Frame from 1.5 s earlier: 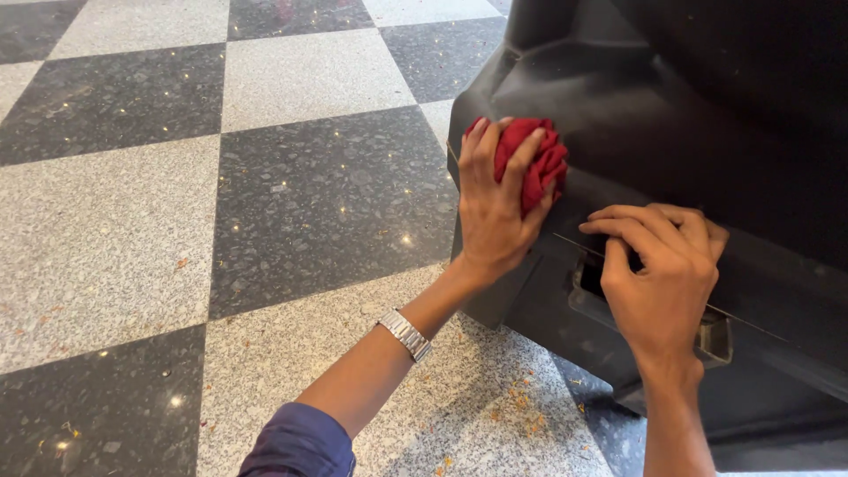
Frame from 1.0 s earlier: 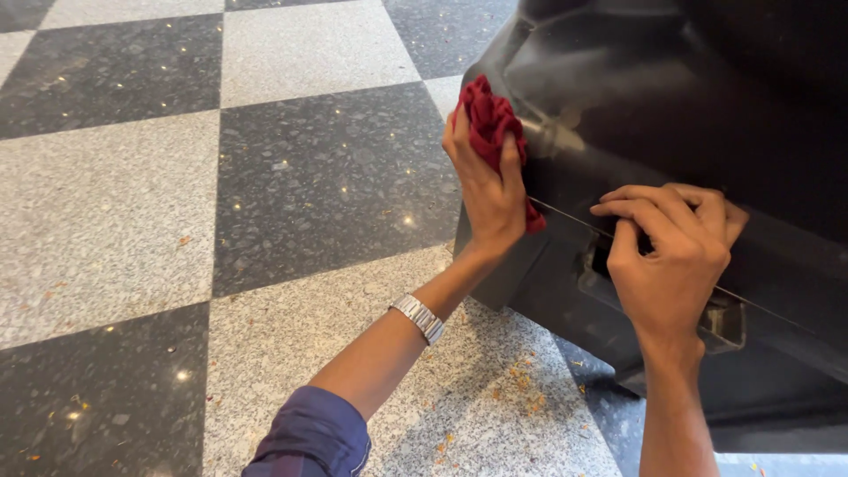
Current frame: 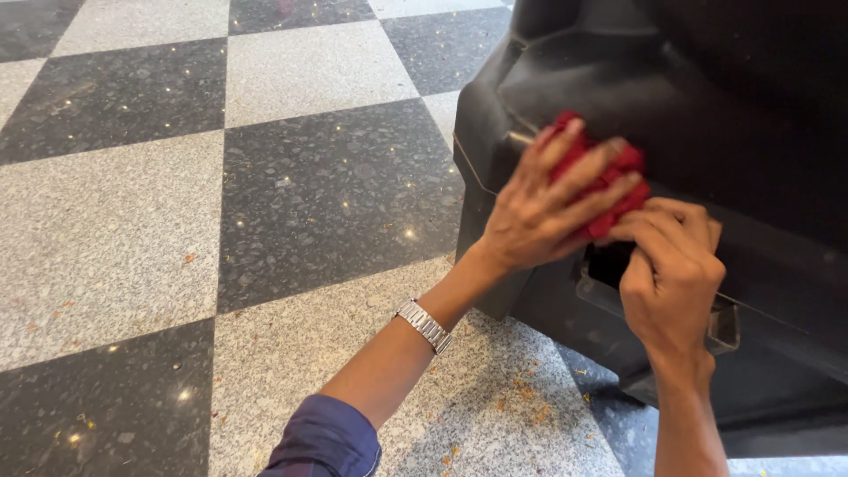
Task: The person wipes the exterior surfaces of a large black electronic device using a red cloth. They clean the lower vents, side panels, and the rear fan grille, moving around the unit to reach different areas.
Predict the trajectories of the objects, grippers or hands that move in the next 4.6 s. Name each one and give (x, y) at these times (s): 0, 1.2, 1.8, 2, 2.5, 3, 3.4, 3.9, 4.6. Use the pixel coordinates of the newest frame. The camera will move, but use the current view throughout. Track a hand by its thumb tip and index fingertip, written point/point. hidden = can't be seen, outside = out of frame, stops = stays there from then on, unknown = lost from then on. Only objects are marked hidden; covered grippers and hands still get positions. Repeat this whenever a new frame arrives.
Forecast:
red cloth: (592, 179) (569, 120) (674, 278) (671, 289) (596, 161) (521, 81) (506, 79) (559, 105) (653, 182)
left hand: (609, 221)/(634, 171) (589, 168)/(580, 89) (694, 307)/(738, 284) (660, 317)/(712, 288) (609, 205)/(619, 128) (540, 94)/(522, 52) (518, 84)/(506, 55) (566, 136)/(574, 71) (637, 201)/(647, 142)
right hand: (643, 242)/(609, 234) (705, 240)/(703, 209) (772, 249)/(786, 213) (789, 251)/(783, 208) (659, 208)/(656, 193) (616, 205)/(623, 172) (621, 212)/(616, 188) (624, 213)/(617, 188) (676, 213)/(692, 171)

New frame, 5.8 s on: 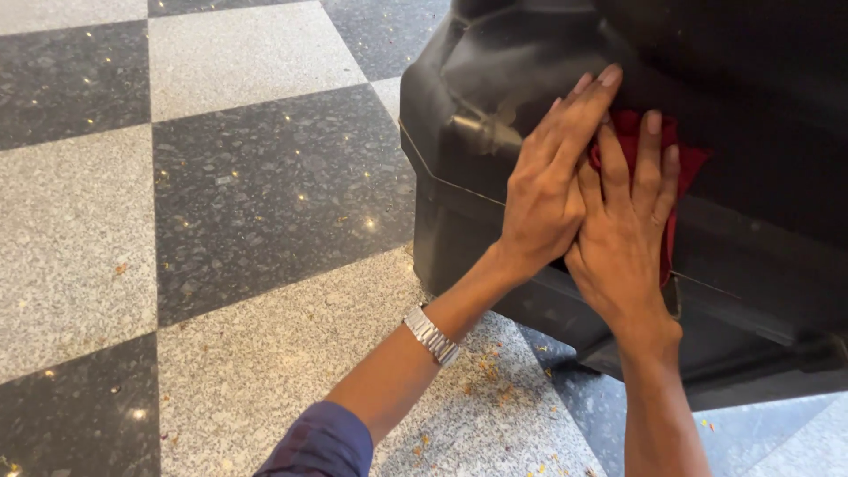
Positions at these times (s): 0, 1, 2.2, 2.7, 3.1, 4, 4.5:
red cloth: (643, 172) (679, 196) (625, 169) (696, 193) (626, 157) (657, 176) outside
left hand: (585, 152)/(606, 95) (560, 169)/(608, 99) (586, 166)/(623, 83) (560, 167)/(610, 96) (551, 152)/(581, 83) (652, 184)/(672, 97) (678, 6)/outside
right hand: (576, 202)/(581, 144) (656, 242)/(678, 151) (562, 217)/(588, 143) (628, 229)/(654, 140) (580, 185)/(571, 120) (659, 172)/(681, 107) (821, 174)/(813, 126)

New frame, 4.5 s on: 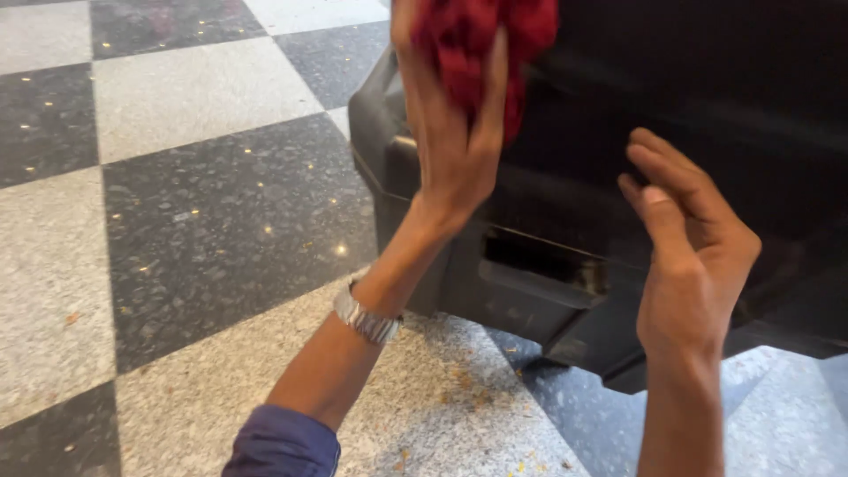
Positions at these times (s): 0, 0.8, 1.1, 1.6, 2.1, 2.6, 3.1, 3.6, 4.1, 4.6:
red cloth: (474, 46) (498, 32) (745, 17) (564, 7) (409, 102) (380, 134) (377, 80) (402, 169) (602, 181) outside
left hand: (524, 55)/(483, 1) (546, 44)/outside (819, 76)/outside (616, 46)/outside (416, 112)/(386, 67) (393, 133)/(345, 109) (385, 82)/(364, 58) (426, 180)/(384, 152) (617, 209)/(615, 136) (697, 259)/(806, 220)
right hand: (652, 187)/(642, 148) (699, 189)/(711, 150) (726, 178)/(776, 139) (664, 186)/(667, 151) (582, 220)/(562, 202) (571, 228)/(549, 213) (564, 235)/(539, 223) (567, 231)/(541, 214) (687, 246)/(659, 186) outside

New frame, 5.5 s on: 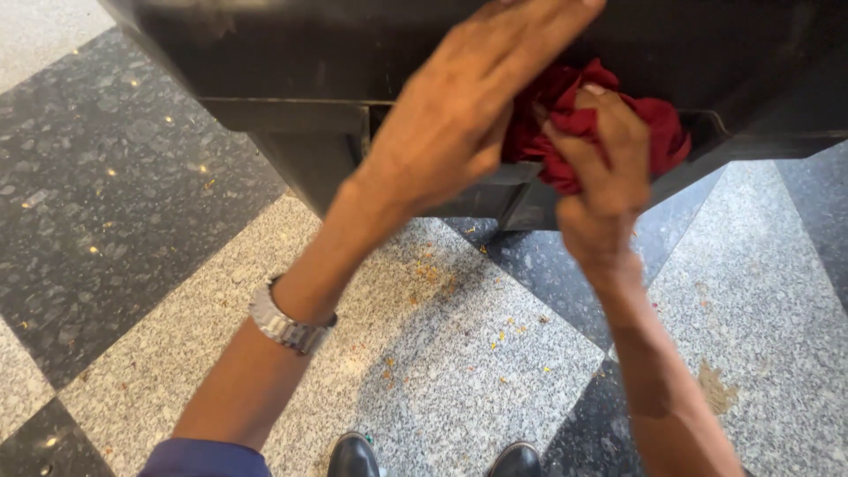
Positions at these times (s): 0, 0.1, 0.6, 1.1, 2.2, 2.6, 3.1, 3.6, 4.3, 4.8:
red cloth: (592, 129) (599, 121) (522, 174) (495, 154) hidden hidden hidden hidden hidden hidden
left hand: (500, 89)/(567, 8) (470, 75)/(526, 3) (447, 53)/(458, 18) unknown
right hand: (582, 149)/(557, 107) (612, 148)/(592, 95) (486, 207)/(483, 174) (392, 161)/(376, 126) unknown

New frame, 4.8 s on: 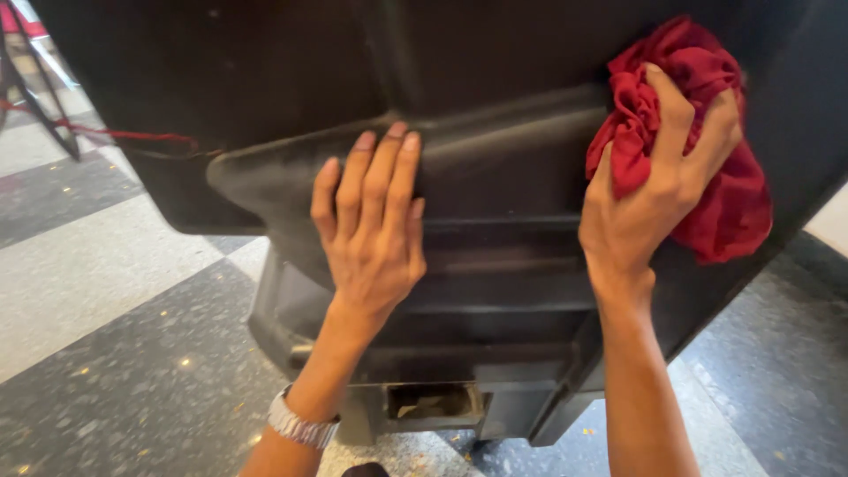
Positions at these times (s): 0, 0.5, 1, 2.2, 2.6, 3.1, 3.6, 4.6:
red cloth: (681, 143) (470, 156) (339, 167) (340, 248) (385, 296) (460, 237) (228, 208) (401, 207)
left hand: (416, 193)/(408, 140) (273, 242)/(260, 185) (216, 257)/(199, 197) (241, 284)/(259, 226) (265, 232)/(255, 171) (199, 263)/(219, 188) (227, 303)/(250, 216) (313, 264)/(267, 194)
right hand: (616, 152)/(644, 90) (390, 175)/(388, 125) (232, 194)/(229, 147) (273, 271)/(266, 224) (347, 313)/(327, 282) (392, 248)/(392, 196) (252, 218)/(219, 195) (335, 239)/(330, 185)

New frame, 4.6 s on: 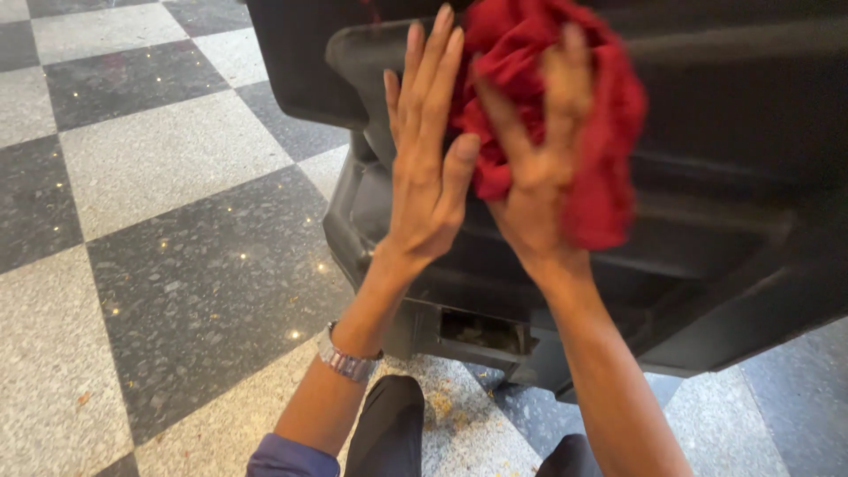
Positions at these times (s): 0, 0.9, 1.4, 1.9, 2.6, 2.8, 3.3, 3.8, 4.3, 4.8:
red cloth: (556, 113) (375, 59) (363, 46) (384, 93) (409, 149) (451, 220) (482, 211) outside outside outside
left hand: (472, 145)/(445, 66) (393, 45)/outside (352, 81)/(371, 30) unknown
right hand: (478, 137)/(492, 77) (522, 151)/(534, 93) (472, 109)/(471, 63) (430, 94)/(441, 66) (537, 176)/(504, 135) (574, 213)/(553, 170) (513, 241)/(518, 169) outside (763, 43)/outside outside

